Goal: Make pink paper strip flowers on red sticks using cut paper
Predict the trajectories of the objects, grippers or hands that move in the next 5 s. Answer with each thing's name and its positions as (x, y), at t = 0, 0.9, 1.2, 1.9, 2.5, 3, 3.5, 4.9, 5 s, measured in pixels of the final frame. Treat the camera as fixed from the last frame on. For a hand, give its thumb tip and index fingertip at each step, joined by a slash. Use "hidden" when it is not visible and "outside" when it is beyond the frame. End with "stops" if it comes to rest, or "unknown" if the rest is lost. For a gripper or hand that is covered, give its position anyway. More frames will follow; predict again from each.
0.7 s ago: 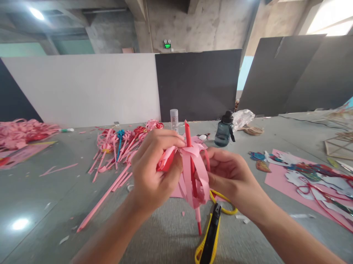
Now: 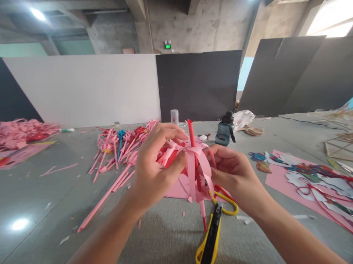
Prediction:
pink paper strip flower on red stick: (196, 169) (202, 166) (203, 167) (234, 138) (229, 141) (224, 149) (225, 152) (215, 166) (214, 167)
left hand: (188, 151)/(190, 143) (193, 156)/(194, 141) (195, 160)/(199, 143) (205, 169)/(205, 166) (215, 178)/(212, 184) (212, 182)/(210, 188) (211, 187)/(210, 188) (235, 195)/(229, 162) (231, 191)/(225, 162)
right hand: (198, 175)/(205, 165) (203, 167)/(205, 157) (203, 167)/(207, 155) (239, 129)/(242, 127) (234, 131)/(233, 131) (231, 137)/(232, 141) (238, 134)/(232, 138) (219, 159)/(217, 154) (217, 159)/(214, 156)

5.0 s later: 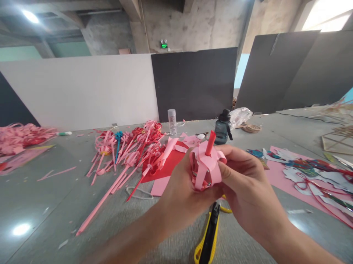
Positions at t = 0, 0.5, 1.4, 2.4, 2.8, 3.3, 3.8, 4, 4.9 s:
pink paper strip flower on red stick: (207, 166) (198, 158) (192, 155) (192, 170) (189, 172) (191, 174) (190, 173) (191, 176) (188, 179)
left hand: (226, 189)/(219, 160) (203, 170)/(205, 171) (179, 154)/(189, 148) (200, 174)/(200, 155) (192, 166)/(194, 171) (192, 167)/(196, 173) (189, 160)/(188, 168) (191, 158)/(192, 165) (198, 178)/(199, 163)
right hand: (208, 159)/(206, 155) (202, 166)/(200, 154) (206, 152)/(197, 143) (206, 167)/(198, 163) (204, 171)/(196, 167) (199, 173)/(199, 173) (201, 165)/(203, 165) (199, 162)/(202, 164) (204, 154)/(207, 156)

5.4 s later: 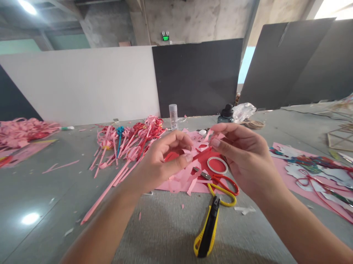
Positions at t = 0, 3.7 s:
right hand: (211, 139)/(212, 131) (201, 174)/(198, 179)

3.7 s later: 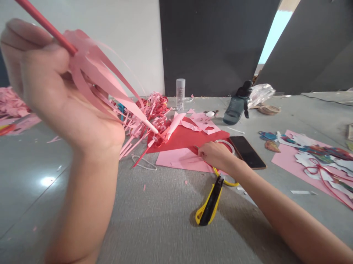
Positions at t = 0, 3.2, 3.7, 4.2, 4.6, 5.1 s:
pink paper strip flower on red stick: hidden (141, 109) (164, 123) (177, 153) (176, 154) (178, 158)

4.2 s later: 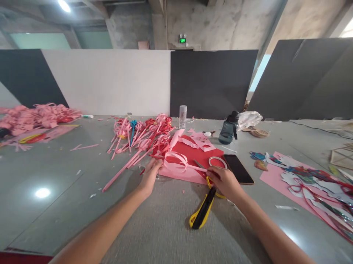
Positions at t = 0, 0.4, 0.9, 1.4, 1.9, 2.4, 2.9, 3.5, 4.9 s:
pink paper strip flower on red stick: (178, 164) (177, 164) (178, 168) (179, 164) (178, 162) (175, 164) (177, 158) (174, 163) (173, 170)

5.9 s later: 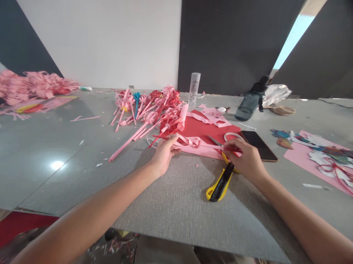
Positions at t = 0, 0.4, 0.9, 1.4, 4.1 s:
pink paper strip flower on red stick: (188, 143) (186, 142) (187, 142) (186, 139) (191, 126)
right hand: (225, 150)/(223, 148) (222, 151)/(216, 150) (225, 148)/(221, 147) (224, 149)/(218, 148) (230, 145)/(225, 144)

